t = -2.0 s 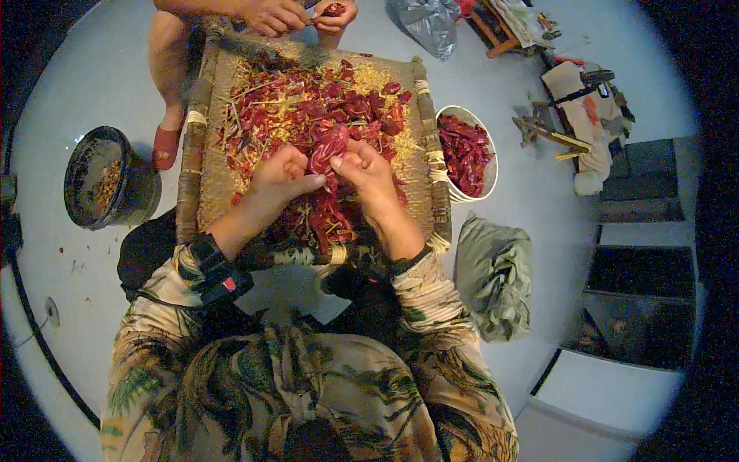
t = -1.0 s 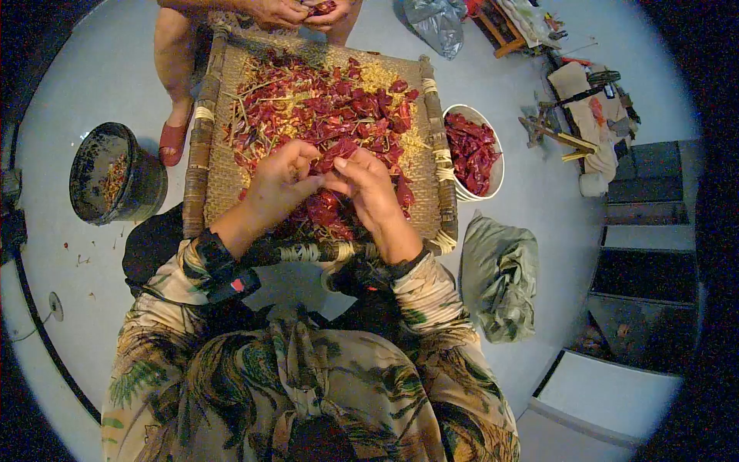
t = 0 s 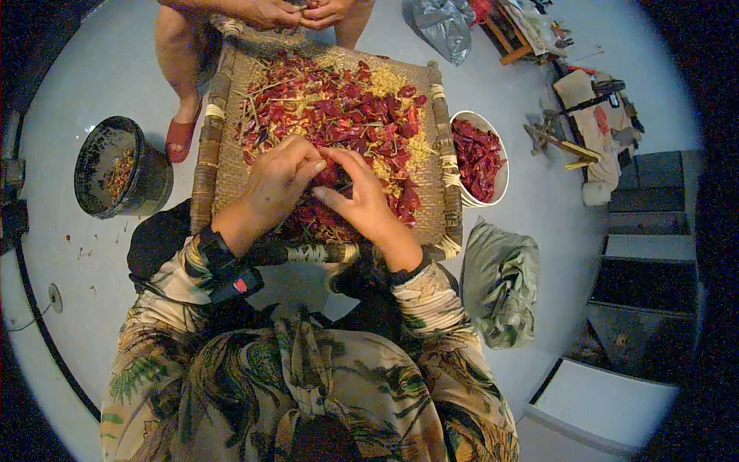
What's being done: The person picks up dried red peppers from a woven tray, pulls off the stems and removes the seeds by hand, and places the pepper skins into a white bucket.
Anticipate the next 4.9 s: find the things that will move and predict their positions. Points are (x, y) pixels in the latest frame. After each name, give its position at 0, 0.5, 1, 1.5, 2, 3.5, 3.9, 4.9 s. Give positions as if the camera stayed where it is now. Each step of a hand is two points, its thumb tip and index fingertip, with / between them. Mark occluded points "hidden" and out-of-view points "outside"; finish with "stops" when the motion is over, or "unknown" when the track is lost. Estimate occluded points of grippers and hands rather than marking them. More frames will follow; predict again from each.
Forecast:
dried red pepper: (329, 172) (330, 169) (330, 174) (325, 186) (332, 175) (327, 189) (334, 180) (332, 168)
left hand: (319, 165)/(314, 162) (322, 165)/(318, 166) (321, 171)/(315, 167) (321, 174)/(317, 184) (319, 173)/(310, 170) (318, 191)/(316, 199) (326, 184)/(323, 192) (322, 170)/(313, 177)
right hand: (324, 187)/(331, 149) (325, 179)/(328, 174) (326, 188)/(325, 177) (324, 198)/(327, 191) (335, 184)/(336, 166) (334, 197)/(337, 184) (340, 176)/(342, 174) (334, 180)/(339, 163)

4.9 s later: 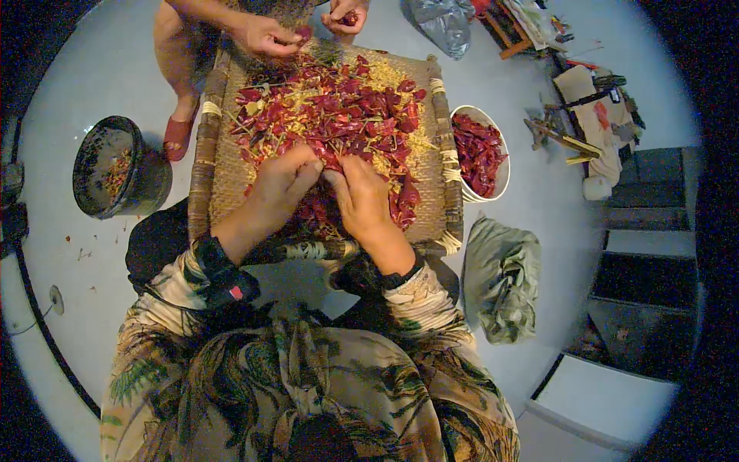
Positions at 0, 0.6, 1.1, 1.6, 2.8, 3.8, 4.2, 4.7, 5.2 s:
dried red pepper: (330, 164) (333, 170) (329, 179) (326, 180) (324, 188) (331, 168) (331, 173) (330, 179) (339, 190)
left hand: (319, 166)/(311, 174) (314, 177)/(312, 172) (321, 175)/(316, 181) (314, 173)/(313, 180) (314, 189)/(310, 191) (314, 160)/(313, 163) (320, 183)/(317, 180) stops
right hand: (332, 177)/(338, 159) (334, 180)/(338, 175) (334, 188)/(343, 192) (329, 189)/(334, 184) (338, 199)/(331, 190) (328, 176)/(326, 163) (333, 185)/(334, 173) (333, 183)/(331, 181) (348, 182)/(330, 181)

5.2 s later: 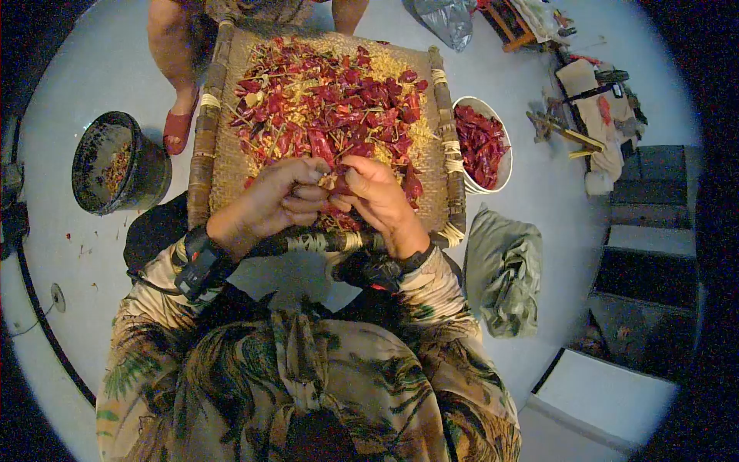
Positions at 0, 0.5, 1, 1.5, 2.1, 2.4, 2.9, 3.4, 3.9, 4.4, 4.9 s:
dried red pepper: (341, 180) (343, 182) (327, 173) (439, 131) (467, 145) hidden hidden hidden hidden hidden hidden
small dried red pepper: hidden hidden hidden hidden hidden hidden hidden (368, 142) (338, 155) (331, 158) (324, 162)
bunch of pepper stems: hidden hidden hidden (310, 156) (293, 147) (299, 153) (297, 165) (302, 157) (308, 148) (310, 149) (301, 144)
left hand: (317, 175)/(321, 174) (316, 177)/(319, 178) (315, 163)/(311, 169) (301, 158)/(310, 150) (292, 127)/(293, 142) (299, 137)/(297, 145) (301, 142)/(302, 150) (316, 148)/(314, 150) (326, 157)/(319, 156) (319, 154)/(313, 147) (318, 147)/(314, 148)
right hand: (349, 172)/(331, 171) (355, 175)/(334, 169) (334, 183)/(336, 179) (433, 130)/(428, 120) (480, 138)/(468, 133) (489, 147)/(481, 145) (365, 160)/(367, 145) (364, 151)/(371, 144) (338, 165)/(345, 147) (332, 169)/(336, 158) (324, 173)/(326, 168)

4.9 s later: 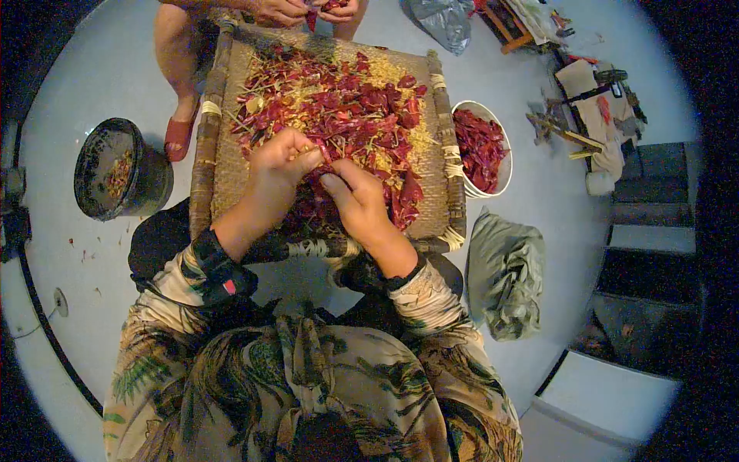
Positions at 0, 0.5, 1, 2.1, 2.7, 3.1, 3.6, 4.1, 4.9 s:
small dried red pepper: (323, 169) (326, 169) (360, 159) hidden hidden hidden hidden hidden hidden
dried red pepper: hidden hidden hidden (346, 186) (351, 158) (340, 167) (324, 172) (318, 177) (466, 140)
bunch of pepper stems: (300, 151) (314, 160) (275, 137) (288, 151) (295, 149) (299, 156) (297, 159) (308, 165) (283, 145)
left hand: (317, 154)/(313, 155) (310, 146)/(307, 157) (269, 121)/(270, 129) (289, 134)/(294, 135) (319, 152)/(317, 147) (324, 160)/(318, 157) (317, 155)/(312, 157) (308, 148)/(308, 157) (283, 136)/(290, 129)
right hand: (324, 179)/(326, 175) (332, 180)/(331, 169) (368, 161)/(368, 160) (354, 190)/(352, 178) (348, 169)/(352, 158) (328, 176)/(328, 164) (320, 175)/(309, 177) (318, 188)/(320, 175) (485, 139)/(474, 133)

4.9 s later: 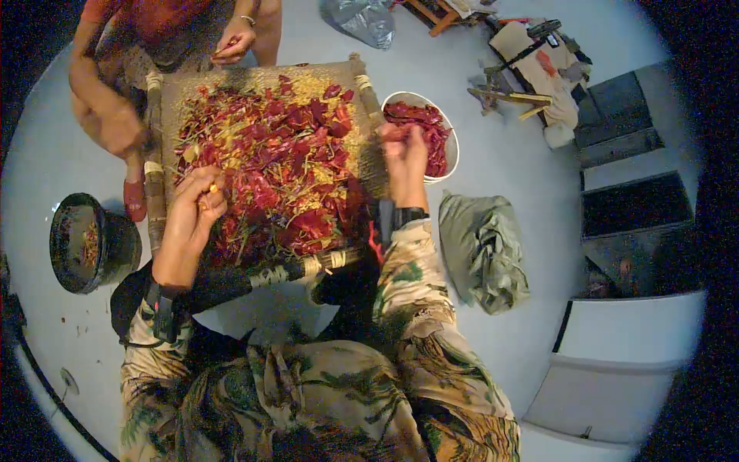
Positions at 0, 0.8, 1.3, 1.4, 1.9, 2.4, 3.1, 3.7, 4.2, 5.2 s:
large glossy red pepper: (260, 191) (260, 191) (261, 185) (265, 180) (261, 168) (269, 159) (242, 190) (236, 198) (244, 187) (239, 192)
left hand: (210, 181)/(216, 173) (200, 168)/(198, 175) (209, 172)/(210, 180) (214, 173)/(214, 181) (255, 190)/(241, 187) (224, 176)/(218, 176) (231, 187)/(226, 184) (227, 185)/(226, 188) (232, 181)/(229, 184) (228, 186)/(225, 190)
right hand: (414, 126)/(402, 123) (264, 188)/(263, 179) (268, 188)/(275, 182) (269, 180)/(269, 178) (271, 168)/(268, 169) (261, 165)/(282, 139) (240, 200)/(239, 200) (240, 208)/(246, 202) (254, 193)/(251, 183) (245, 200)/(242, 192)

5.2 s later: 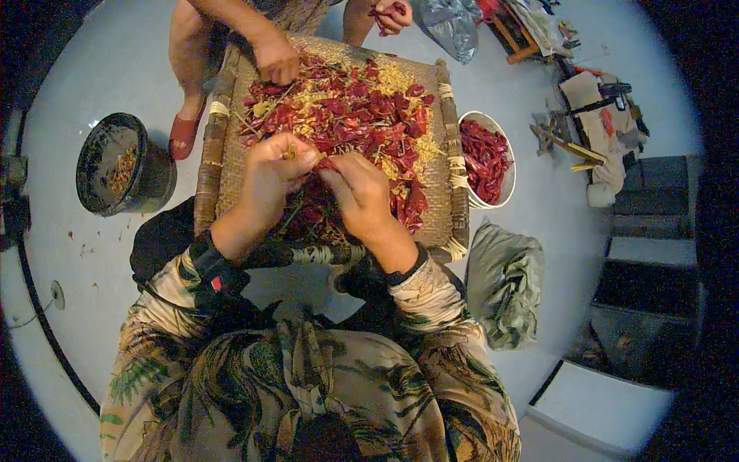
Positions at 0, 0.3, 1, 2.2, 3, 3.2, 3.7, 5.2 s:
large glossy red pepper: (324, 164) (319, 173) (331, 167) (326, 179) (416, 150) (459, 160) hidden hidden
bunch of pepper stems: (289, 154) (290, 156) (290, 157) (314, 170) (292, 153) (298, 156) (297, 168) (310, 178)
left hand: (314, 154)/(310, 157) (309, 156)/(306, 161) (321, 162)/(321, 155) (309, 156)/(308, 164) (296, 137)/(297, 138) (300, 141)/(302, 142) (305, 151)/(312, 145) (325, 170)/(326, 175)
right hand: (328, 174)/(328, 165) (324, 180)/(328, 172) (340, 155)/(321, 168) (329, 182)/(320, 195) (415, 160)/(405, 142) (475, 154)/(461, 145) (473, 155)/(464, 153) (477, 144)/(464, 140)

